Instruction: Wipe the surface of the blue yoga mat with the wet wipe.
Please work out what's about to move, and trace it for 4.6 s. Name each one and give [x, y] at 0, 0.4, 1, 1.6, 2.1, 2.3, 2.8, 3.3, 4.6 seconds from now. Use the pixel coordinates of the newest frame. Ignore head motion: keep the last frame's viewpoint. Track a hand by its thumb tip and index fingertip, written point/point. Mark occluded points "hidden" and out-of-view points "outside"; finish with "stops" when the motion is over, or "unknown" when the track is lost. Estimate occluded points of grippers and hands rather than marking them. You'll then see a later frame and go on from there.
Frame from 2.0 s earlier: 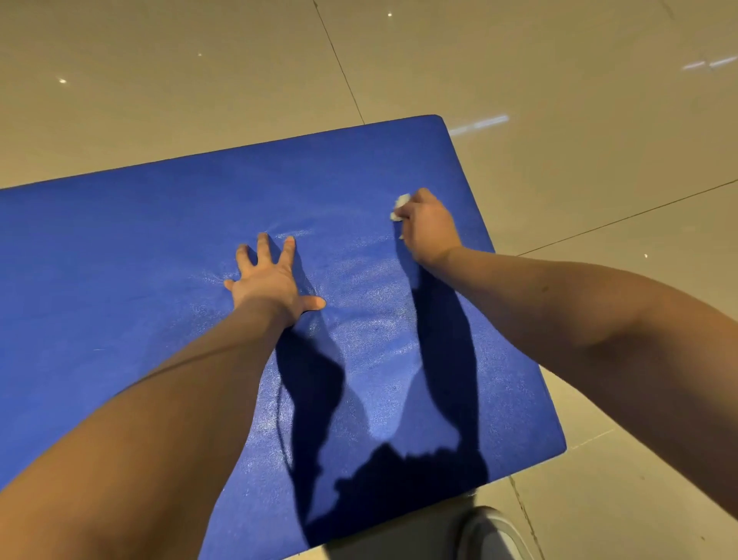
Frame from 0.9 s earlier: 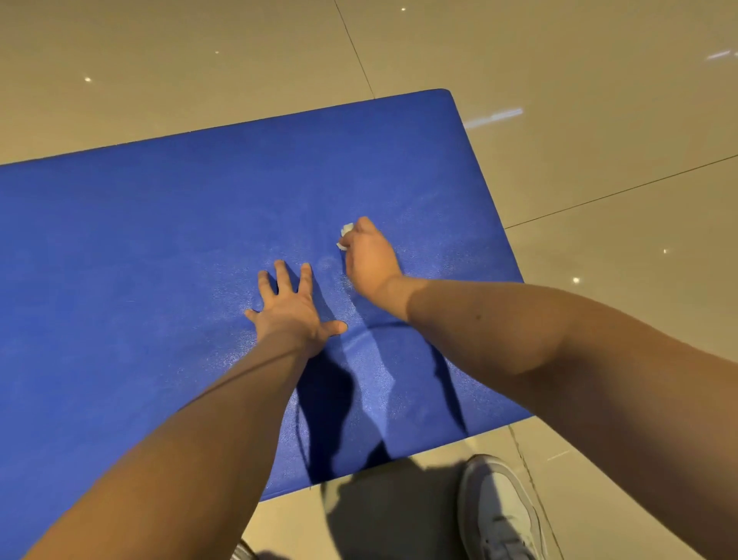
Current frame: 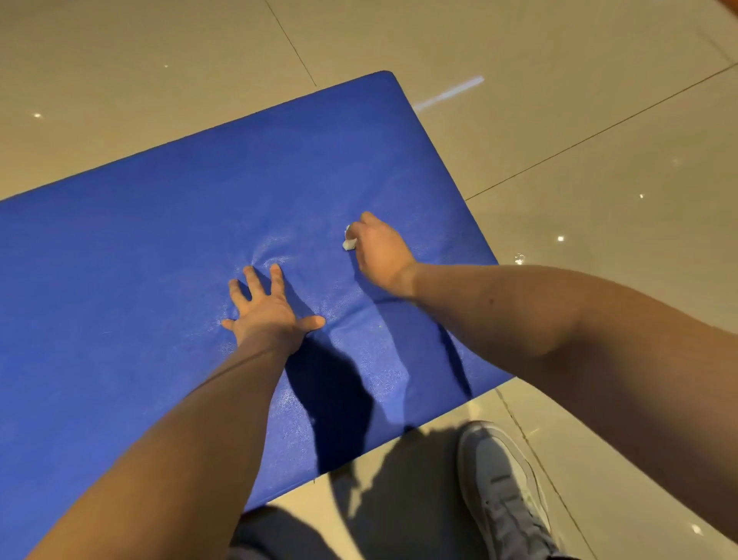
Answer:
crumpled white wet wipe: [349, 238] [339, 253] [380, 243] [399, 256] [364, 301] [411, 279] [383, 318] [349, 358] [411, 353]
left hand: [323, 319]/[274, 265] [324, 320]/[274, 266] [327, 364]/[281, 300] [328, 365]/[280, 301] [338, 383]/[283, 329] [338, 383]/[283, 331] [345, 404]/[290, 348] [354, 417]/[297, 360] [362, 431]/[304, 369]
right hand: [373, 245]/[363, 243] [347, 269]/[339, 263] [385, 261]/[378, 262] [411, 273]/[401, 271] [379, 308]/[371, 305] [425, 293]/[417, 287] [405, 324]/[397, 321] [363, 372]/[356, 368] [424, 360]/[416, 351]

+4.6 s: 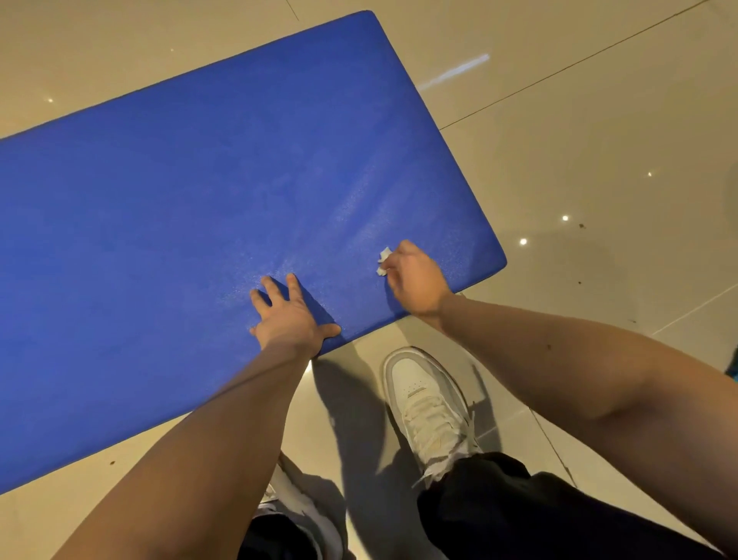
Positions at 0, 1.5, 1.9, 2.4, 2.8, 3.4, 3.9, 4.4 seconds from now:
crumpled white wet wipe: [384, 261] [341, 320] [355, 301] [321, 315] [334, 289] [347, 260] [289, 284] [281, 272]
left hand: [339, 328]/[288, 274] [302, 342]/[270, 292] [282, 347]/[238, 305] [280, 349]/[237, 304] [280, 348]/[237, 304] [261, 324]/[223, 292] [261, 325]/[223, 285] [261, 323]/[223, 284]
right hand: [395, 265]/[390, 261] [352, 329]/[344, 322] [362, 307]/[358, 304] [337, 319]/[330, 318] [335, 299]/[334, 295] [353, 269]/[351, 274] [304, 294]/[299, 297] [290, 283]/[285, 284]

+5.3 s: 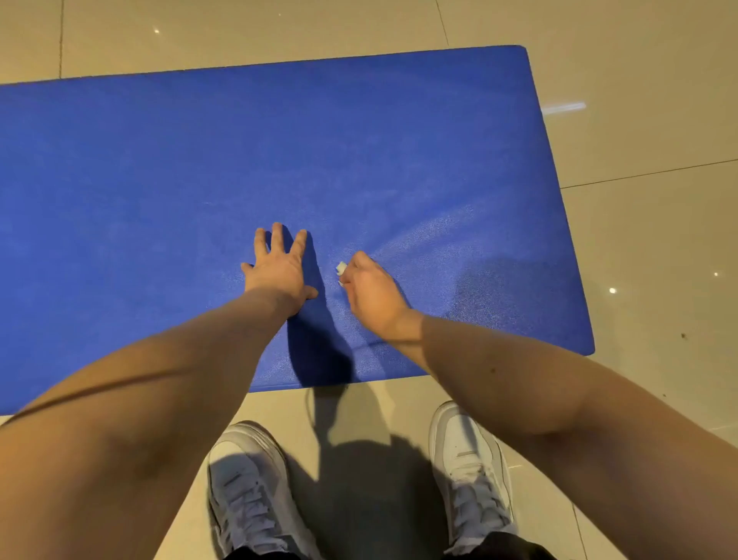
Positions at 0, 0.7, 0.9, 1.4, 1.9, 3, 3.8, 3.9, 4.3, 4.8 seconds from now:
crumpled white wet wipe: [343, 270] [336, 250] [403, 212] [339, 223] [379, 191] [384, 159] [408, 125] [420, 121] [335, 134] [379, 136]
left hand: [312, 290]/[300, 230] [309, 265]/[299, 226] [311, 250]/[285, 213] [312, 251]/[290, 196] [319, 224]/[289, 175] [324, 195]/[289, 175] [317, 193]/[284, 152] stops
right hand: [348, 280]/[351, 290] [353, 261]/[349, 265] [418, 224]/[414, 224] [351, 234]/[347, 238] [379, 210]/[374, 211] [398, 172]/[391, 169] [413, 138]/[412, 137] [424, 134]/[422, 131] [342, 142]/[335, 150] [380, 119]/[384, 125]

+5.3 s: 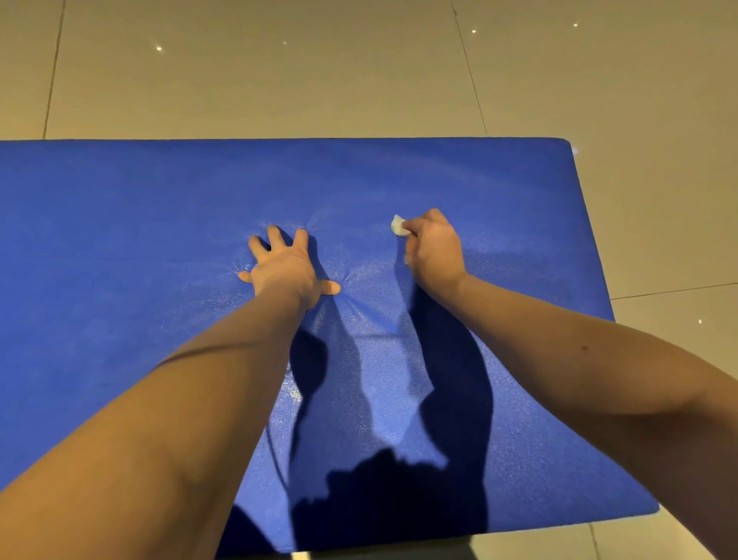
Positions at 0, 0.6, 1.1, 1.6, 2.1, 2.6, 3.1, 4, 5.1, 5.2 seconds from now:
crumpled white wet wipe: [399, 226] [444, 199] [371, 214] [399, 206] [355, 202] [391, 171] [424, 148] [406, 141] [369, 307] [370, 323]
left hand: [338, 290]/[303, 240] [338, 290]/[302, 239] [339, 291]/[303, 240] [340, 290]/[302, 240] [340, 290]/[301, 238] [339, 289]/[302, 240] [339, 290]/[301, 239] [340, 289]/[302, 237] [324, 297]/[298, 264] [326, 304]/[307, 292]
right hand: [403, 235]/[398, 237] [450, 210]/[447, 212] [375, 218]/[367, 208] [423, 208]/[413, 199] [366, 209]/[359, 204] [393, 180]/[390, 174] [441, 155]/[435, 149] [415, 145]/[409, 140] [389, 293]/[390, 302] [392, 310]/[392, 316]

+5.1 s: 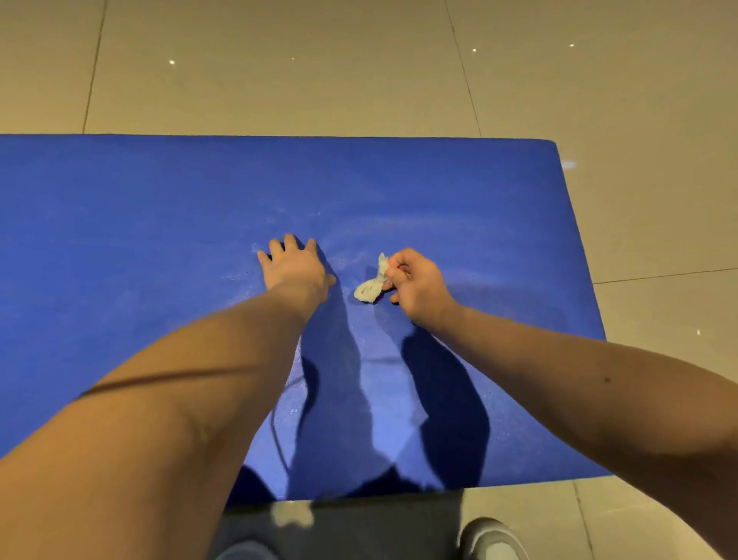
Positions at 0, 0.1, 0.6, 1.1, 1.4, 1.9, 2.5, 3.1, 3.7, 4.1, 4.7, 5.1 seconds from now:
crumpled white wet wipe: [374, 283] [374, 296] [372, 329] [312, 446] [217, 479] [274, 309] [378, 199] [368, 155] [302, 144] [383, 149] [390, 159] [290, 174]
left hand: [332, 276]/[310, 247] [335, 280]/[317, 271] [372, 351]/[361, 342] [266, 528]/[286, 468] [201, 507]/[205, 488] [268, 323]/[267, 305] [314, 224]/[302, 219] [317, 237]/[277, 182] [287, 239]/[255, 185] stops
right hand: [392, 271]/[392, 277] [394, 285]/[394, 289] [396, 327]/[382, 329] [340, 409]/[336, 414] [235, 476]/[227, 459] [286, 318]/[281, 296] [385, 201]/[384, 197] [382, 155]/[369, 157] [313, 157]/[308, 157] [389, 143]/[387, 143] [399, 157]/[396, 166] [306, 183]/[303, 189]

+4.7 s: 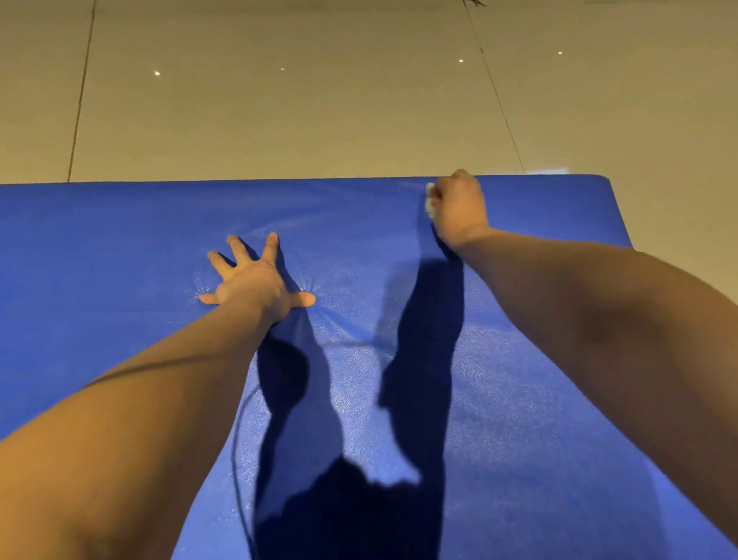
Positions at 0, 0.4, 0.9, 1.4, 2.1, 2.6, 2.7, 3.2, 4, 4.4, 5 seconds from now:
crumpled white wet wipe: [430, 201] [318, 223] [319, 227] [421, 216] [429, 235] [363, 258] [415, 251] [335, 285] [328, 304] [435, 285] [374, 320]
left hand: [317, 304]/[275, 234] [319, 304]/[276, 235] [318, 302]/[275, 234] [319, 303]/[277, 233] [318, 304]/[276, 234] [315, 300]/[281, 259] [324, 312]/[287, 271] [334, 345]/[287, 276] [323, 383]/[286, 304] [324, 381]/[286, 303] [321, 384]/[284, 335]
right hand: [441, 198]/[438, 209] [337, 233]/[333, 239] [334, 233]/[327, 231] [427, 234]/[412, 230] [428, 249]/[425, 242] [382, 273]/[376, 274] [424, 267]/[415, 263] [352, 302]/[344, 298] [344, 326]/[335, 321] [445, 302]/[439, 300] [394, 334]/[389, 334]

